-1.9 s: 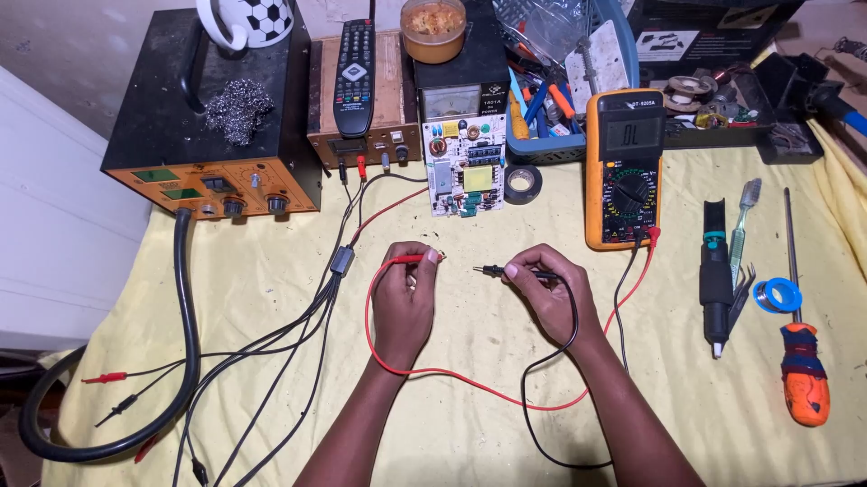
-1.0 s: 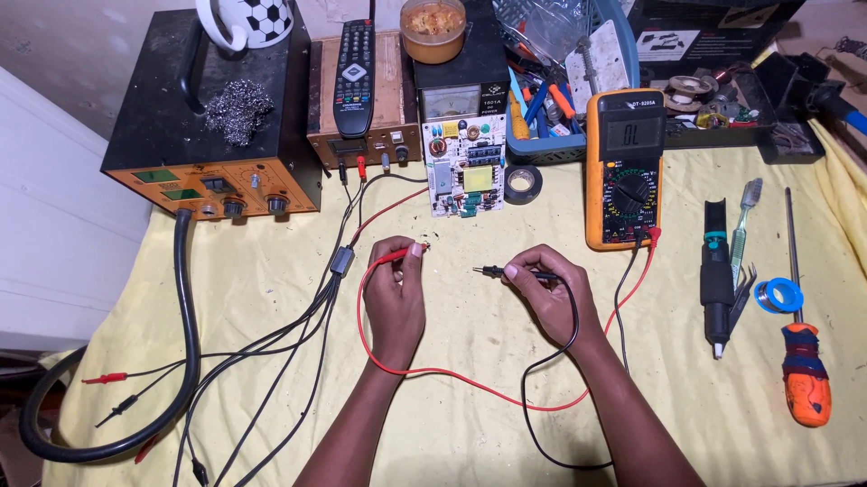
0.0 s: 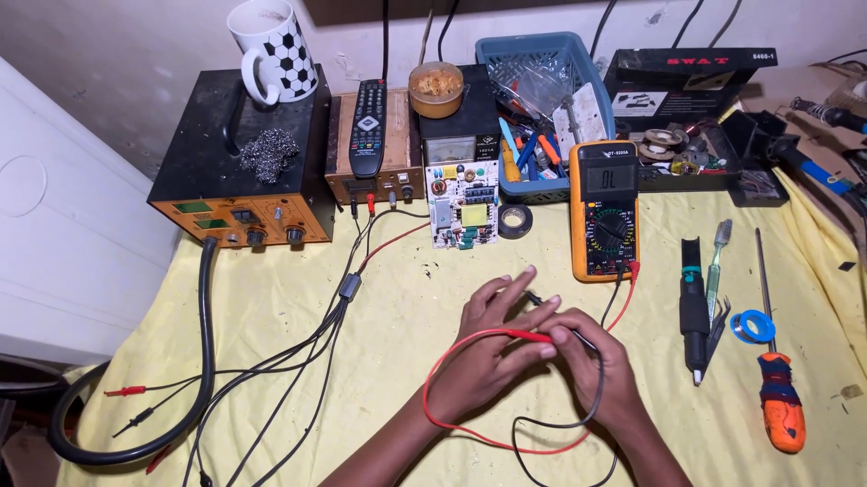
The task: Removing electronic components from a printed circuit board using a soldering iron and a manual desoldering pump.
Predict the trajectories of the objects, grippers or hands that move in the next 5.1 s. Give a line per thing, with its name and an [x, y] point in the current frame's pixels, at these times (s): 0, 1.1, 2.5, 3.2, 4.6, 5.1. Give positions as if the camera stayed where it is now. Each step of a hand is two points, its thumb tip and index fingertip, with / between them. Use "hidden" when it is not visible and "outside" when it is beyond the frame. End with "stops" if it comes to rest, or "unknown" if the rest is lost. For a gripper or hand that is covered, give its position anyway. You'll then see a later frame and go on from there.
red multimeter probe: [534, 337] [644, 284] [617, 286] [614, 282] [617, 293] [617, 293]
black multimeter probe: [549, 311] [684, 299] hidden hidden [634, 277] [634, 277]
printed circuit board: [463, 204] [461, 206] [486, 278] [485, 280] [474, 269] [475, 268]
left hand: [548, 349]/[558, 305] [449, 216]/[441, 207] [469, 279]/[459, 271] [470, 282]/[462, 274] [454, 269]/[454, 259] [456, 269]/[454, 259]
right hand: [553, 329]/[536, 333] [663, 294]/[656, 285] [581, 305]/[640, 262] [625, 347]/[605, 283] [515, 257]/[491, 282] [512, 254]/[493, 285]

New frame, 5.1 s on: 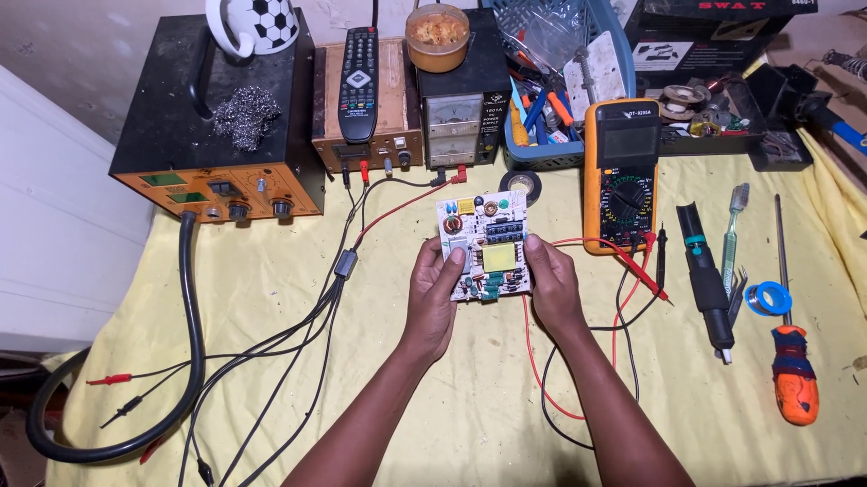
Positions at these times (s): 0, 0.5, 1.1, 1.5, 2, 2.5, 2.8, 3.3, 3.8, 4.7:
printed circuit board: [485, 246] [484, 246] [486, 247] [487, 246] [486, 247] [486, 247] [486, 247] [485, 247] [486, 246] [503, 262]
left hand: [463, 247]/[461, 235] [462, 248]/[461, 236] [454, 247]/[461, 238] [455, 248]/[462, 238] [455, 248]/[462, 239] [454, 246]/[462, 236] [454, 247]/[463, 236] [452, 246]/[462, 236] [456, 245]/[464, 235] [470, 274]/[482, 258]
right hand: [525, 230]/[504, 264] [527, 229]/[502, 264] [527, 231]/[499, 260] [527, 232]/[499, 260] [527, 232]/[497, 259] [523, 236]/[499, 262] [530, 245]/[514, 268] [517, 253]/[494, 264] [518, 252]/[490, 248] [542, 235]/[534, 214]

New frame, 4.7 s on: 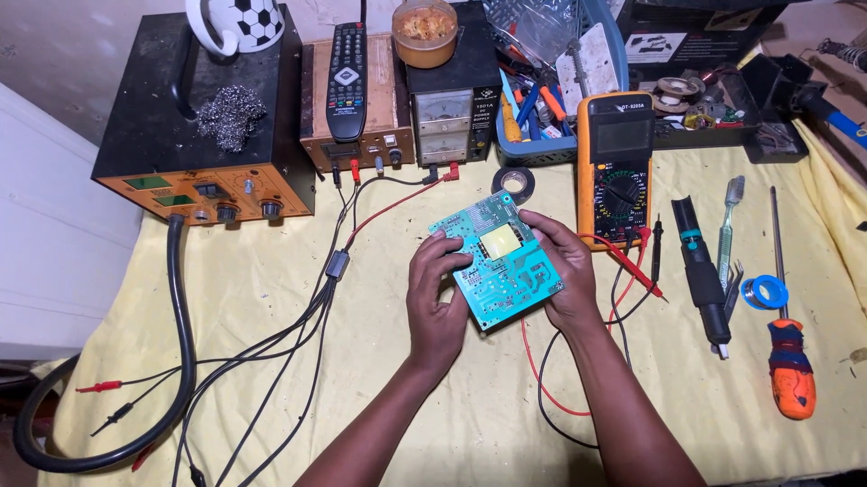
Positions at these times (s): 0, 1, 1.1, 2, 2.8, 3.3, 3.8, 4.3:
left hand: [462, 273]/[473, 257] [449, 273]/[479, 269] stops

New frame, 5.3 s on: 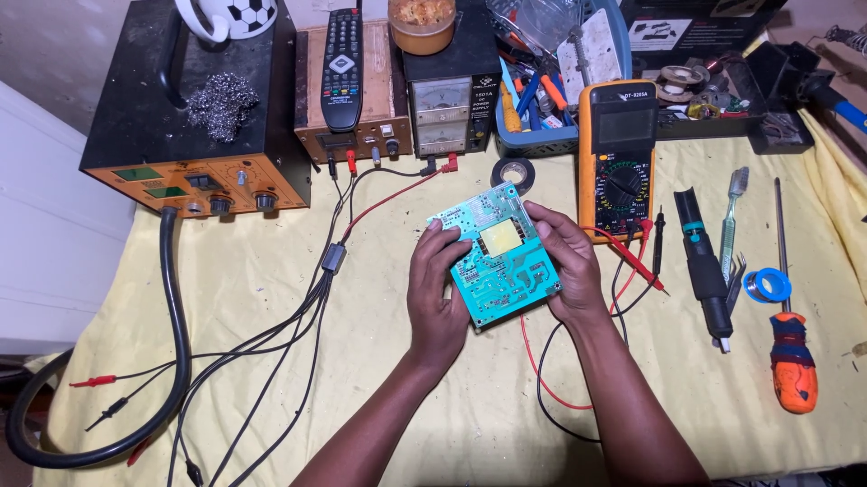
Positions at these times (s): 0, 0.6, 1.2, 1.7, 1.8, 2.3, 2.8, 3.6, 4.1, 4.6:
printed circuit board: [494, 254] [491, 256] [473, 326] [475, 324] [476, 323] [473, 330] [473, 333] [472, 341] stops
left hand: [457, 262]/[472, 242] [448, 261]/[478, 248] [428, 318]/[453, 293] [432, 315]/[447, 291] [430, 313]/[449, 290] [423, 310]/[434, 281] [431, 309]/[425, 279] [408, 298]/[413, 288] outside/[661, 438] outside
right hand: [543, 227]/[533, 204] [535, 231]/[527, 206] [502, 318]/[507, 281] [506, 313]/[505, 274] [513, 317]/[510, 274] [534, 309]/[507, 277] [523, 314]/[508, 289] [635, 330]/[621, 312] [653, 340]/[640, 323] [664, 345]/[649, 328]

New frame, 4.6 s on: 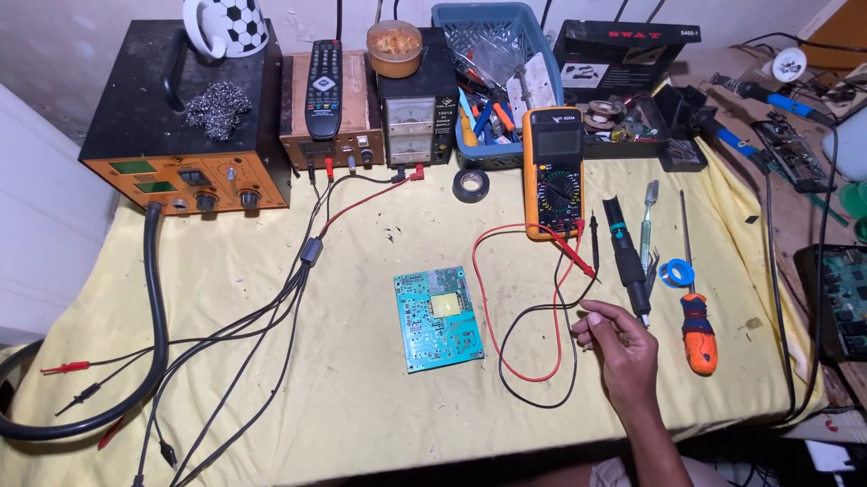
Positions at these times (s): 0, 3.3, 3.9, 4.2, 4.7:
black and teal desoldering pump: [626, 257] [464, 211] [369, 231] stops
blue soldering iron: [732, 141] [783, 258] [559, 294] stops
left hand: outside [483, 240]/[467, 218] [372, 232]/[391, 224] [379, 235]/[394, 227] [381, 236]/[394, 227]
right hand: [595, 316]/[583, 304] [823, 306]/[811, 296] [537, 285]/[534, 291] [530, 286]/[528, 292] [529, 287]/[527, 293]

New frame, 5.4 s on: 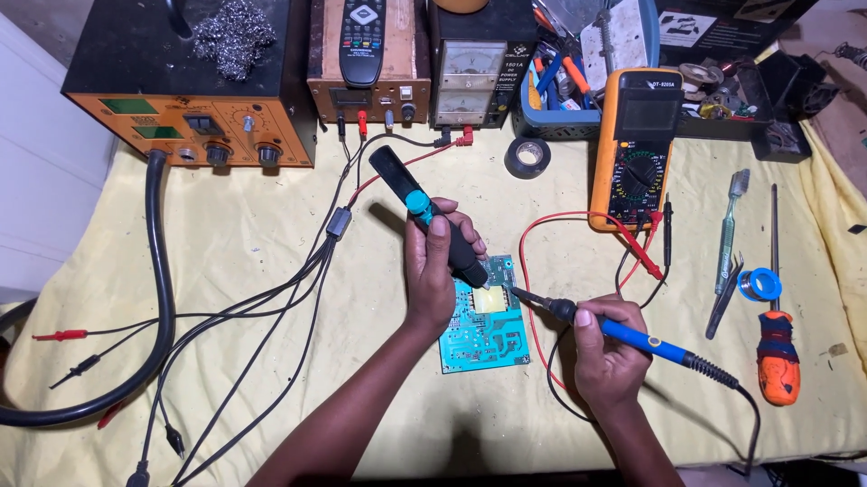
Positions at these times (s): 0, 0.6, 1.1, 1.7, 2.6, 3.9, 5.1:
black and teal desoldering pump: [431, 221] [430, 220] [429, 219] [430, 218] [429, 219] [459, 207] [489, 210]
blue soldering iron: [622, 333] [623, 330] [625, 328] [619, 338] [620, 338] [618, 335] [723, 327]
left hand: [440, 220]/[453, 209] [439, 220]/[452, 209] [438, 219]/[453, 209] [439, 220]/[452, 209] [438, 219]/[453, 208] [466, 200]/[474, 195] [502, 204]/[494, 151]
right hand: [585, 313]/[582, 310] [590, 312]/[584, 310] [594, 309]/[588, 308] [580, 316]/[580, 315] [583, 316]/[582, 315] [582, 315]/[582, 312] [710, 306]/[701, 305]

